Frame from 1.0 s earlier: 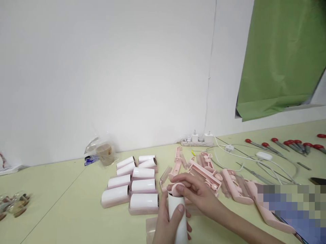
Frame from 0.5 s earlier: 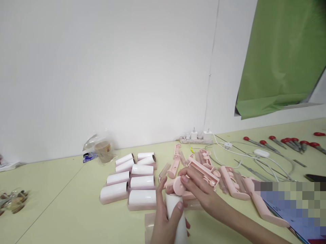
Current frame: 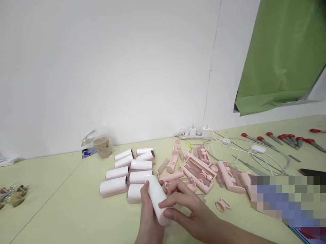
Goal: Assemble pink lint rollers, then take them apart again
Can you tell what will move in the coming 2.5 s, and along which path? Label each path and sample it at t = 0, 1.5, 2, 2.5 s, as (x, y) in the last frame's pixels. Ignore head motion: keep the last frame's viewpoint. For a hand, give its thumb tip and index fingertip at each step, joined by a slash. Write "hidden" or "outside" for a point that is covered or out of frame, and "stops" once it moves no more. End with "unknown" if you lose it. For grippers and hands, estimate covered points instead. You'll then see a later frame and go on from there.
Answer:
white lint roll: (159, 200) (158, 188) (168, 178) (168, 183)
pink lint roller frame: (173, 161) (172, 157) (186, 178) (181, 186)
left hand: (149, 181)/(161, 183) (152, 175)/(160, 181) (163, 162)/(162, 158) (166, 167)/(160, 162)
right hand: (168, 213)/(162, 209) (173, 156)/(174, 158) (180, 152)/(185, 165) (176, 159)/(178, 165)

